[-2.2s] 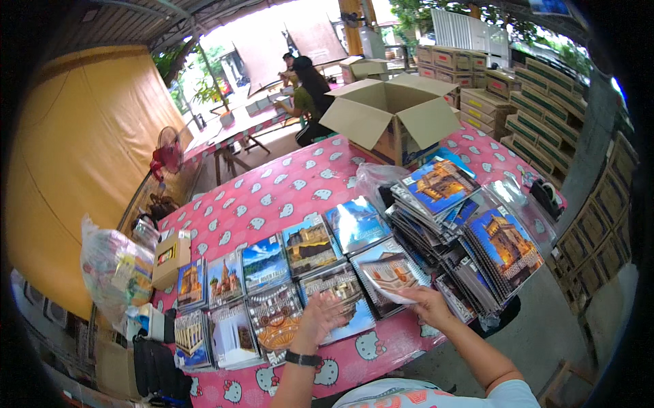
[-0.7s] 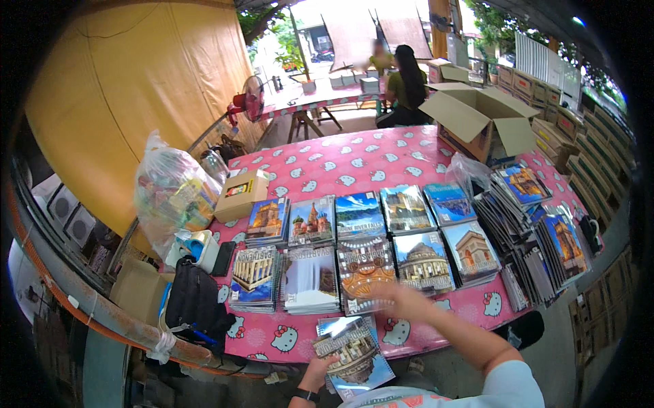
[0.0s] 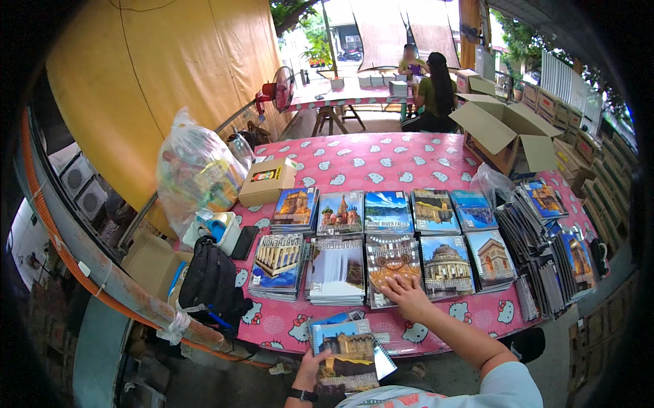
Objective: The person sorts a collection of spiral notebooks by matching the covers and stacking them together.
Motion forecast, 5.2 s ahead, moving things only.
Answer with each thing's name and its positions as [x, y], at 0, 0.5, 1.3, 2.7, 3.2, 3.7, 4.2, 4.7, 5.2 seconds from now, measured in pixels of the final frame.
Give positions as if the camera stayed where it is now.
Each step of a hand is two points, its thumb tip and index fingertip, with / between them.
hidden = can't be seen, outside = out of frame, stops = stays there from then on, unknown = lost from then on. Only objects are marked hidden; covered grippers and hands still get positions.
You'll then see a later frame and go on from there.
Hagia Sophia notebook: [393, 268] [347, 353] hidden hidden hidden hidden hidden hidden hidden
Rhine River Falls notebook: [387, 212] [384, 210] [314, 353] hidden hidden hidden hidden hidden hidden
Parthenon notebook: [277, 263] [277, 263] [277, 263] [270, 349] [272, 350] hidden hidden hidden hidden
Torre de Belem notebook: [294, 208] [294, 208] [294, 208] [294, 208] [261, 267] [301, 340] [428, 323] [586, 245] [585, 244]
left hand: [327, 349]/[326, 343] [326, 355]/[322, 348] [294, 349]/[291, 348] [256, 349]/[264, 350] [257, 356]/[266, 356] [290, 361]/[272, 328] [419, 338]/[410, 317] [574, 233]/[572, 226] [483, 227]/[483, 229]
right hand: [392, 309]/[383, 288] [375, 240]/[376, 225] [339, 304]/[332, 291] [279, 287]/[273, 280] [285, 270]/[286, 267] [328, 349]/[332, 314] [443, 329]/[459, 298] [598, 255]/[603, 258] [491, 285]/[493, 265]

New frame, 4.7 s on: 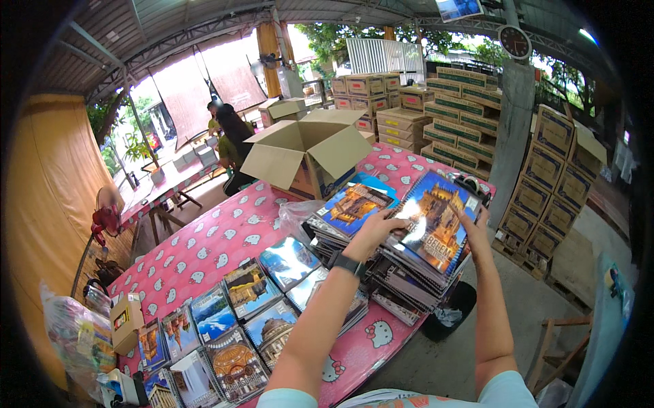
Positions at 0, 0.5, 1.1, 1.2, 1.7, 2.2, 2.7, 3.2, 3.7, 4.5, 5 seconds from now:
Arc de Triomphe notebook: [331, 296] [335, 296] [307, 388] [297, 398] outside outside hidden hidden hidden hidden hidden
blue coastal city notebook: [289, 261] [289, 261] [290, 259] [291, 260] [251, 396] outside outside hidden hidden hidden hidden
domed building notebook: [274, 331] [274, 331] [274, 331] [274, 331] [274, 331] [274, 331] outside outside hidden hidden hidden
golden castle notebook: [250, 288] [250, 288] [250, 288] [250, 288] [250, 288] [250, 288] [250, 288] [241, 287] outside outside outside
Hagia Sophia notebook: [235, 365] [235, 365] [235, 365] [235, 365] [235, 365] [235, 365] [235, 365] [235, 365] [241, 367] [245, 400] [272, 407]
left hand: [407, 225]/[405, 214] [284, 292]/[290, 290] [292, 395]/[288, 388] outside/[281, 400] outside/[274, 406] outside outside outside outside outside outside
right hand: [462, 215]/[475, 206] [345, 324]/[332, 308] [289, 287]/[286, 272] [289, 284]/[287, 276] [293, 407]/[289, 399] [317, 335]/[306, 311] outside/[269, 402] [243, 309]/[239, 303] [269, 399]/[255, 392] outside outside

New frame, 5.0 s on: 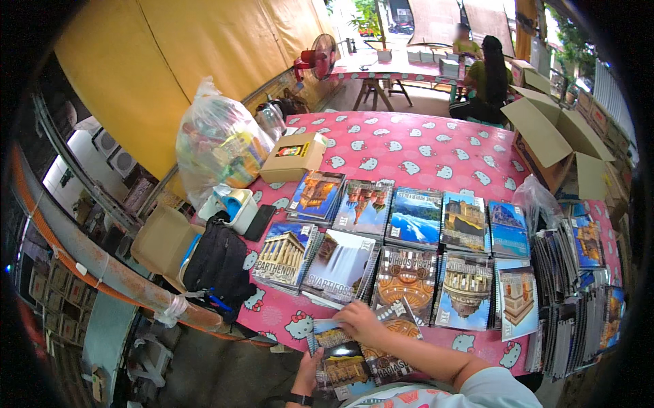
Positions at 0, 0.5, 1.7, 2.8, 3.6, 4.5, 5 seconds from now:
Hagia Sophia notebook: [392, 342] [348, 342] hidden hidden hidden hidden hidden
Rhine River Falls notebook: [415, 217] [415, 217] [310, 355] hidden hidden hidden hidden
Svartifoss waterfall notebook: [339, 265] [339, 265] [317, 302] hidden hidden hidden hidden
St. Basil's Cathedral notebook: [364, 207] [364, 207] [364, 207] [303, 342] hidden hidden hidden
Parthenon notebook: [284, 253] [284, 253] [284, 253] [284, 253] [291, 345] hidden hidden
Torre de Belem notebook: [316, 195] [316, 195] [316, 195] [316, 195] [318, 195] [311, 339] [386, 340]
left hand: [320, 347]/[322, 344] [310, 343]/[320, 342] [279, 340]/[285, 337] [284, 345]/[287, 342] [280, 345]/[280, 345] [301, 360]/[297, 342] [371, 345]/[365, 318]
right hand: [346, 330]/[343, 318] [348, 318]/[353, 307] [324, 340]/[314, 325] [346, 280]/[354, 253] [323, 215]/[323, 206] [343, 358]/[362, 311] [402, 353]/[426, 313]

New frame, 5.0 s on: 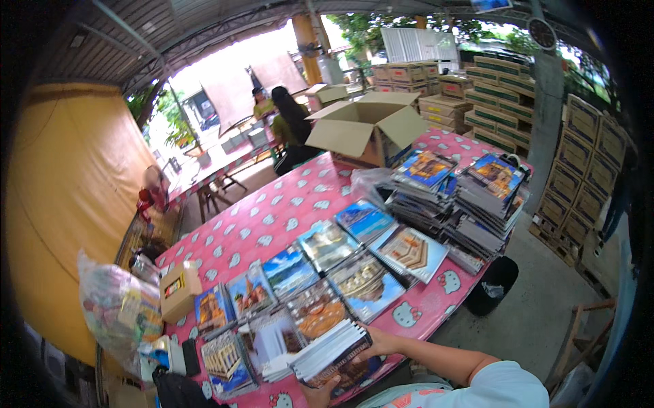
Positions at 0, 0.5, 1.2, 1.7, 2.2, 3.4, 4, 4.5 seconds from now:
Torre de Belem notebook: [339, 362] [498, 159] [498, 159] [498, 159] [498, 159] [498, 159] hidden hidden
Arc de Triomphe notebook: [411, 252] [411, 251] [412, 250] [390, 335] [366, 375] hidden hidden hidden
blue coastal city notebook: [364, 220] [364, 220] [364, 220] [362, 219] [347, 245] hidden hidden hidden
domed building notebook: [366, 287] [366, 287] [366, 287] [366, 287] [366, 287] [342, 392] hidden hidden
golden castle notebook: [328, 245] [328, 245] [328, 245] [328, 245] [328, 245] [327, 244] [333, 404] hidden
Hagia Sophia notebook: [318, 311] [318, 311] [318, 311] [318, 311] [318, 311] [318, 311] [317, 327] [333, 398]
left hand: [336, 375]/[314, 363] [484, 170]/[461, 162] [393, 292]/[396, 292] [379, 345]/[373, 340] [331, 389]/[340, 378] [322, 401]/[316, 397] [313, 407]/[310, 403] outside
right hand: [356, 359]/[345, 323] [492, 129]/[489, 136] [431, 278]/[415, 262] [371, 249]/[363, 231] [363, 257]/[364, 254] [322, 266]/[317, 255] [344, 363]/[331, 357] [290, 296]/[284, 281]

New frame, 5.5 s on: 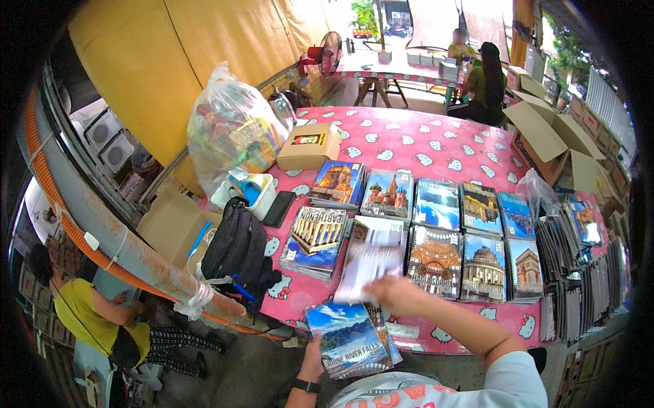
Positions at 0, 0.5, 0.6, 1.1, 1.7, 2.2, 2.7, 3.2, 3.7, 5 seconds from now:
Svartifoss waterfall notebook: [366, 271] [337, 343] [339, 340] [352, 335] hidden hidden hidden hidden hidden hidden
St. Basil's Cathedral notebook: [387, 193] [384, 190] [387, 189] [390, 190] [327, 333] hidden hidden hidden hidden hidden
Parthenon notebook: [315, 239] [315, 239] [315, 239] [315, 239] [316, 249] [330, 329] hidden hidden hidden hidden
Torre de Belem notebook: [337, 183] [337, 183] [337, 183] [337, 183] [337, 183] [336, 179] [337, 341] [414, 317] [513, 299] [594, 215]
left hand: [325, 333]/[330, 330] [319, 338]/[316, 333] [315, 336]/[312, 331] [310, 326]/[315, 325] [307, 337]/[313, 335] [308, 337]/[312, 337] [314, 340]/[318, 330] [379, 347]/[369, 311] [494, 304]/[491, 284] [477, 268]/[479, 271]
right hand: [376, 311]/[365, 294] [379, 213]/[379, 205] [379, 206]/[378, 204] [385, 209]/[385, 203] [330, 293]/[319, 284] [341, 203]/[342, 199] [359, 323]/[369, 297] [442, 338]/[448, 292] [534, 285]/[545, 261] [511, 310]/[512, 294]

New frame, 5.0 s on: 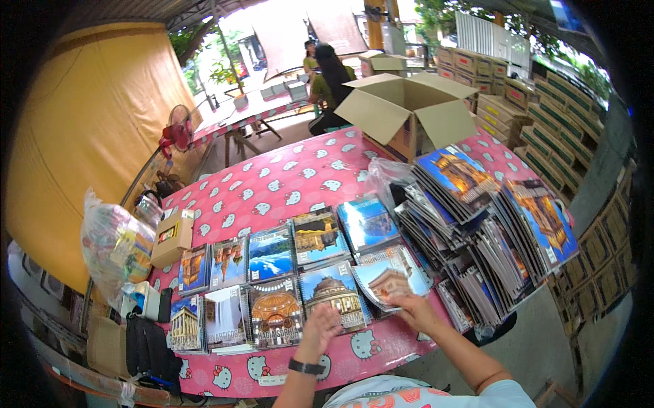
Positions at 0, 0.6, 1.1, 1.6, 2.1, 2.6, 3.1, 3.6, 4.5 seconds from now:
Arc de Triomphe notebook: [390, 278] [353, 320] hidden hidden hidden hidden hidden hidden hidden
blue coastal city notebook: [368, 221] [367, 221] [321, 340] [298, 388] hidden hidden hidden hidden hidden
domed building notebook: [333, 296] [333, 296] [331, 285] [310, 346] [283, 389] [287, 405] hidden hidden hidden
golden castle notebook: [318, 237] [318, 237] [318, 237] [318, 237] [321, 234] [262, 368] [267, 388] [264, 390] hidden
domed building notebook: hidden hidden hidden [320, 305] [320, 305] [320, 305] [332, 311] [345, 296] [345, 296]
Hagia Sophia notebook: [276, 312] [276, 312] [276, 312] [276, 312] [276, 312] [276, 312] [276, 312] [274, 316] [258, 392]
left hand: [320, 305]/[331, 303] [334, 328]/[330, 320] [310, 348]/[304, 336] [278, 386]/[283, 381] [266, 392]/[263, 388] [239, 379]/[255, 378] [255, 390]/[255, 383] [237, 384]/[245, 382] [243, 399]/[240, 390]
right hand: [389, 325]/[383, 309] [356, 243]/[360, 236] [349, 325]/[342, 297] [335, 376]/[321, 364] [306, 265]/[308, 245] [279, 329]/[280, 317] [313, 271]/[321, 271] [286, 351]/[276, 341] [265, 280]/[271, 255]

